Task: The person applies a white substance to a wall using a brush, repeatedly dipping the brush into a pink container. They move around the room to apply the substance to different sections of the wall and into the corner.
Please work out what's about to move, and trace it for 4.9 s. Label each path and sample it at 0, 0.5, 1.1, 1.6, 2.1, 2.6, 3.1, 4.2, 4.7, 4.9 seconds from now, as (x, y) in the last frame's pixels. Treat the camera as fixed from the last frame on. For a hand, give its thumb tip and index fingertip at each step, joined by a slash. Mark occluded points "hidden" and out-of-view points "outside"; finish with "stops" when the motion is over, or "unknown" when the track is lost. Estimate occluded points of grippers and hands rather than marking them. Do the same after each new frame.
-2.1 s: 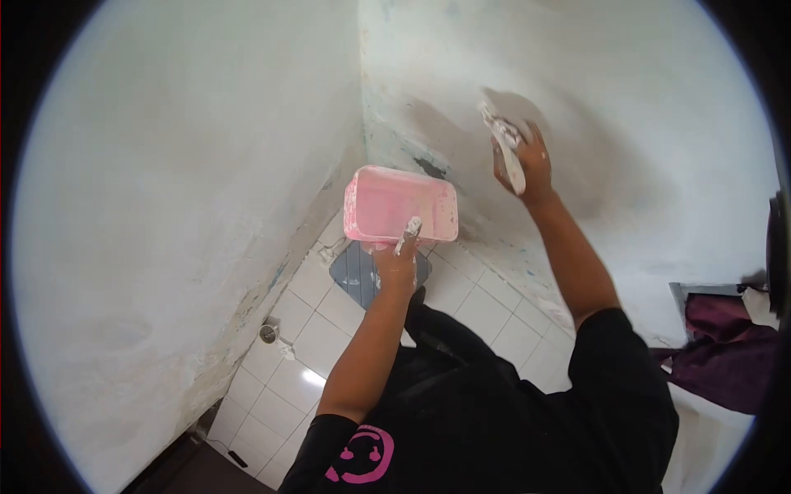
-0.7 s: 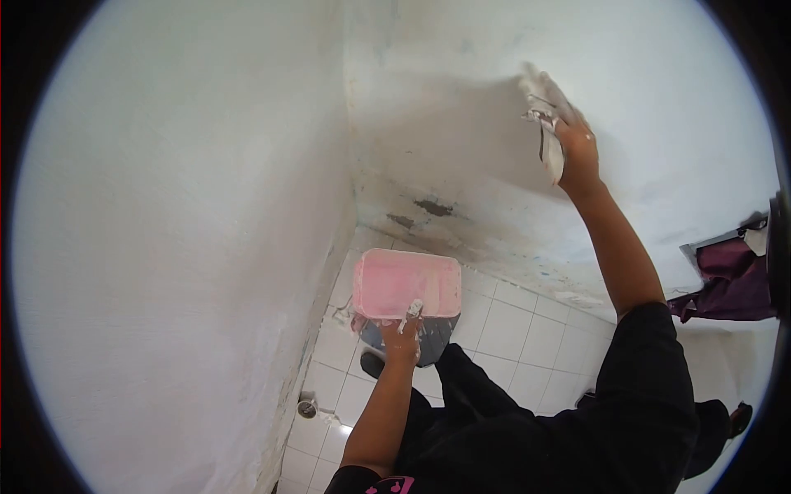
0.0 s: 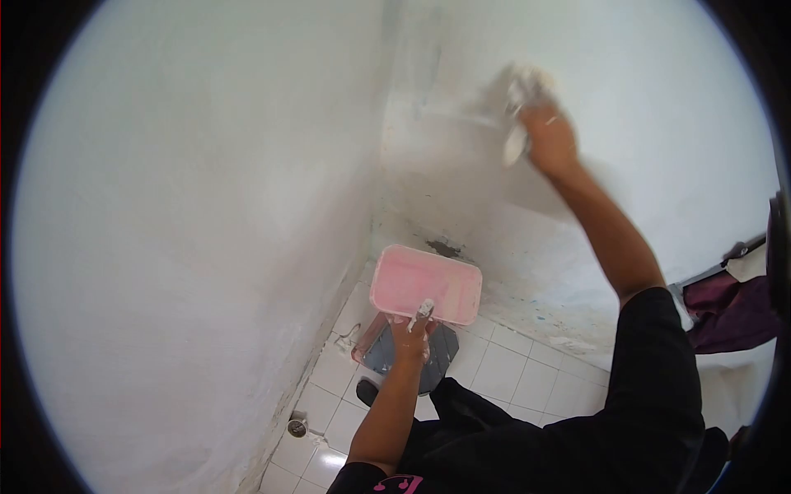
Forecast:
pink plastic container: (425, 287) (413, 294) (413, 285) (422, 302) (450, 305) (444, 285) (417, 277) (422, 281) (411, 288) (409, 293)
white-coated paintbrush: (522, 109) (514, 75) (554, 222) (520, 315) (524, 314) (525, 289) (491, 238) (586, 189) (482, 137) (445, 102)
left hand: (428, 305)/(403, 296) (418, 314)/(392, 306) (413, 310)/(393, 288) (434, 328)/(416, 311) (473, 335)/(452, 317) (462, 317)/(442, 298) (439, 299)/(412, 288) (426, 306)/(394, 287) (419, 310)/(389, 294) (415, 317)/(387, 302)
right hand: (525, 129)/(515, 114) (512, 104)/(503, 76) (544, 228)/(544, 206) (500, 324)/(503, 312) (513, 325)/(512, 316) (517, 298)/(514, 287) (520, 228)/(493, 225) (564, 201)/(579, 187) (485, 151)/(467, 135) (454, 117)/(439, 105)

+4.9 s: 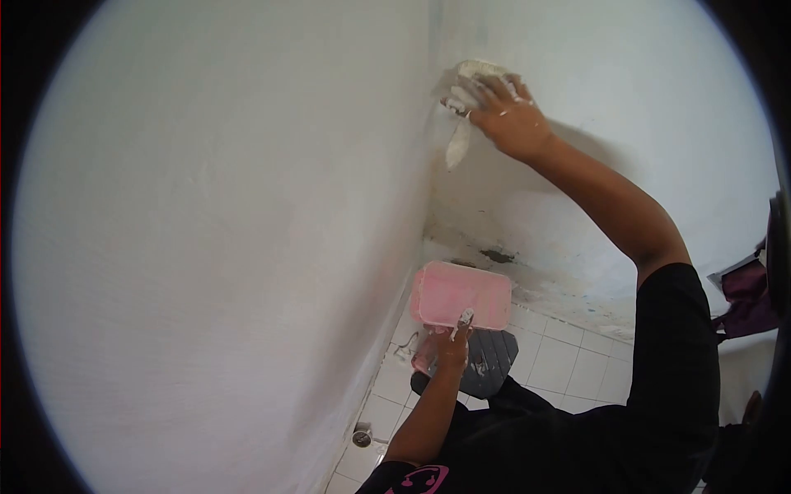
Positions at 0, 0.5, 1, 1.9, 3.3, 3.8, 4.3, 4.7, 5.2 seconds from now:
white-coated paintbrush: (468, 105) (469, 95) (462, 158) (472, 166) (459, 46) (460, 63) (457, 148) (482, 86) (566, 224)
left hand: (469, 320)/(442, 307) (471, 324)/(461, 312) (465, 329)/(443, 313) (464, 327)/(445, 311) (467, 325)/(443, 310) (464, 319)/(460, 310) (468, 322)/(440, 306) (464, 320)/(455, 309) (462, 311)/(438, 296)
right hand: (481, 119)/(464, 109) (478, 104)/(459, 94) (467, 165)/(457, 156) (471, 175)/(464, 170) (469, 62)/(458, 47) (472, 88)/(461, 80) (456, 157)/(450, 153) (481, 104)/(473, 94) (580, 216)/(568, 208)

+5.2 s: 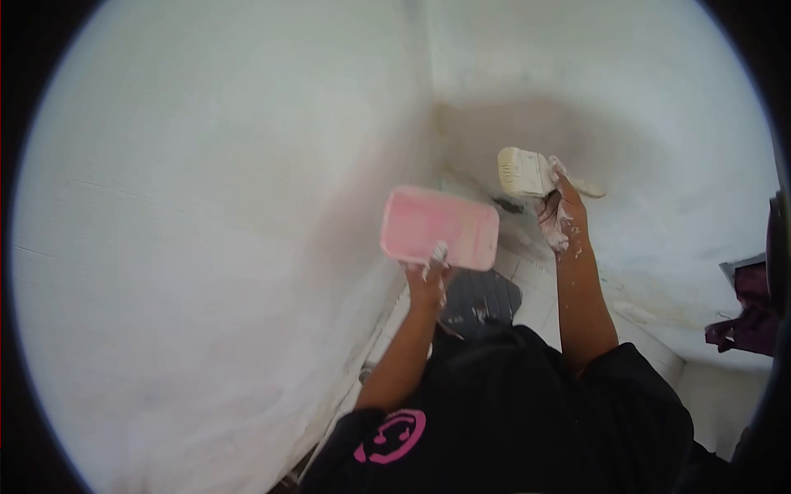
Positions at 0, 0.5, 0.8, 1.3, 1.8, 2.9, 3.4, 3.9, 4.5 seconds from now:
pink plastic container: (440, 228) (442, 230) (447, 231) (470, 280) (473, 265) (432, 227) stops
white-coated paintbrush: (544, 177) (550, 220) (562, 190) (569, 271) (553, 257) (522, 22) outside outside (444, 23)
left hand: (439, 250)/(421, 235) (444, 246)/(428, 235) (453, 251)/(432, 236) (484, 309)/(454, 283) (493, 300)/(462, 281) (454, 253)/(414, 244) (455, 249)/(414, 233) (449, 247)/(415, 232) (449, 246)/(410, 236)
right hand: (558, 170)/(548, 161) (567, 210)/(547, 202) (574, 185)/(557, 172) (559, 289)/(558, 269) (549, 279)/(546, 255) (525, 26)/(513, 15) outside outside (438, 22)/(436, 20)

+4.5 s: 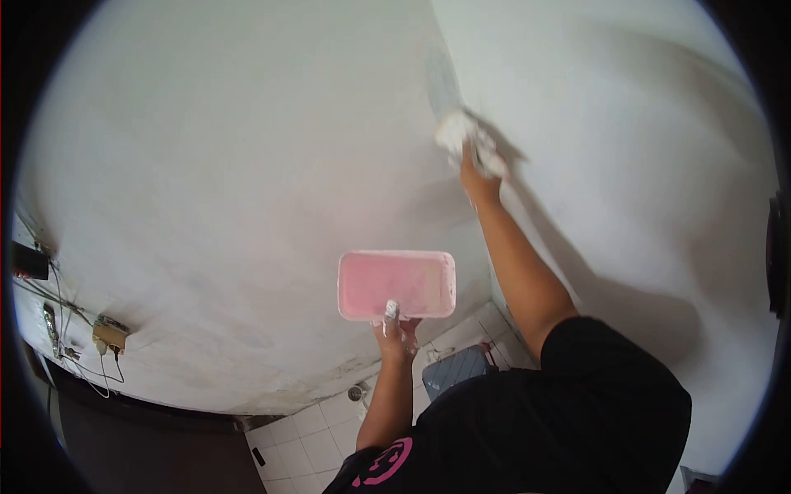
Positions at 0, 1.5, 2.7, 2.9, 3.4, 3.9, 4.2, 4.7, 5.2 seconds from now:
pink plastic container: (397, 284) (379, 316) (362, 321) (379, 320) (389, 322) (384, 321) (388, 322) stops
white-coated paintbrush: (471, 142) (436, 324) (443, 307) (463, 286) (479, 221) (483, 208) (471, 243) (461, 240) (461, 240)
left hand: (393, 303)/(384, 287) (386, 334)/(373, 324) (366, 342)/(353, 323) (378, 340)/(366, 324) (387, 335)/(378, 323) (383, 334)/(374, 323) (387, 335)/(378, 323) stops
right hand: (463, 142)/(468, 138) (429, 333)/(424, 321) (472, 291)/(454, 297) (492, 280)/(470, 275) (480, 220)/(480, 212) (480, 210)/(483, 206) (469, 240)/(468, 236) (457, 236)/(461, 229) (456, 238)/(458, 234)

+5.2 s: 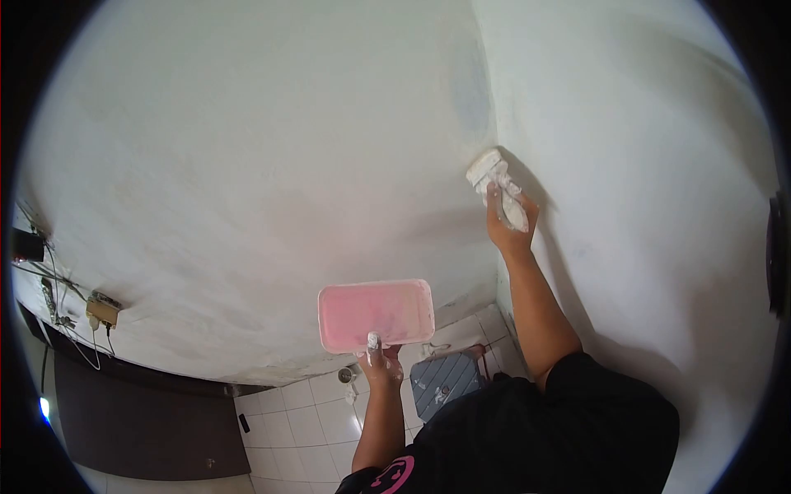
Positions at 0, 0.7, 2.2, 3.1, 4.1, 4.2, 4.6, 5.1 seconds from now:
pink plastic container: (376, 315) (365, 329) (330, 355) (340, 314) (346, 311) (347, 311) (345, 315) (344, 321)
white-coated paintbrush: (498, 185) (480, 311) (408, 350) (529, 139) (495, 173) (498, 118) (490, 185) (471, 172)
left hand: (371, 336)/(363, 317) (368, 352)/(357, 337) (356, 378)/(355, 361) (329, 338)/(336, 313) unknown
right hand: (491, 180)/(494, 176) (493, 317)/(490, 298) (405, 350)/(404, 337) (518, 139)/(516, 128) (490, 170)/(487, 164) (492, 118)/(484, 118) (479, 181)/(479, 172) (460, 177)/(459, 166)

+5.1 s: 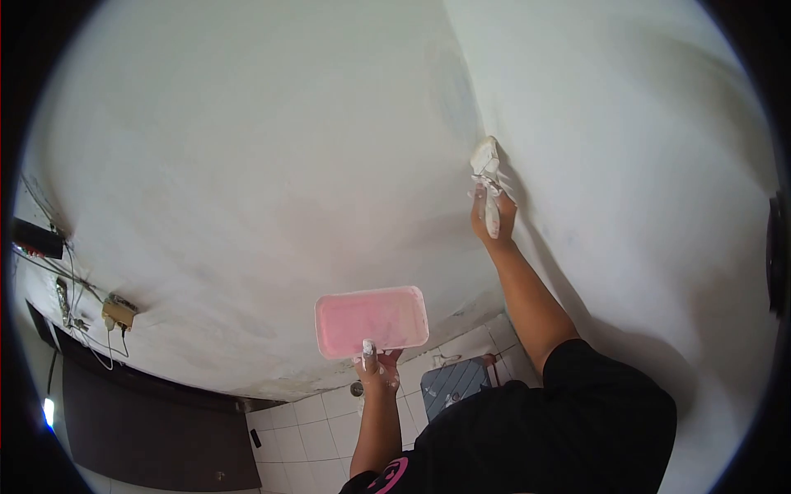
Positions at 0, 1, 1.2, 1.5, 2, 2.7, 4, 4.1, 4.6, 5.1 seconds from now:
pink plastic container: (371, 321) (374, 320) (374, 320) (372, 320) (375, 326) (377, 328) (388, 448) (394, 469) outside outside
white-coated paintbrush: (489, 182) (451, 97) (475, 169) (472, 89) (485, 178) (466, 91) outside outside outside outside
left hand: (364, 343)/(365, 326) (371, 339)/(368, 325) (370, 340)/(368, 325) (369, 339)/(364, 324) (370, 345)/(367, 330) (371, 348)/(369, 331) (371, 461)/(387, 441) (380, 486)/(391, 463) outside outside
right hand: (480, 186)/(479, 176) (443, 97)/(444, 95) (474, 162)/(474, 159) (464, 76)/(469, 75) (481, 172)/(482, 169) (460, 89)/(465, 91) outside outside outside outside

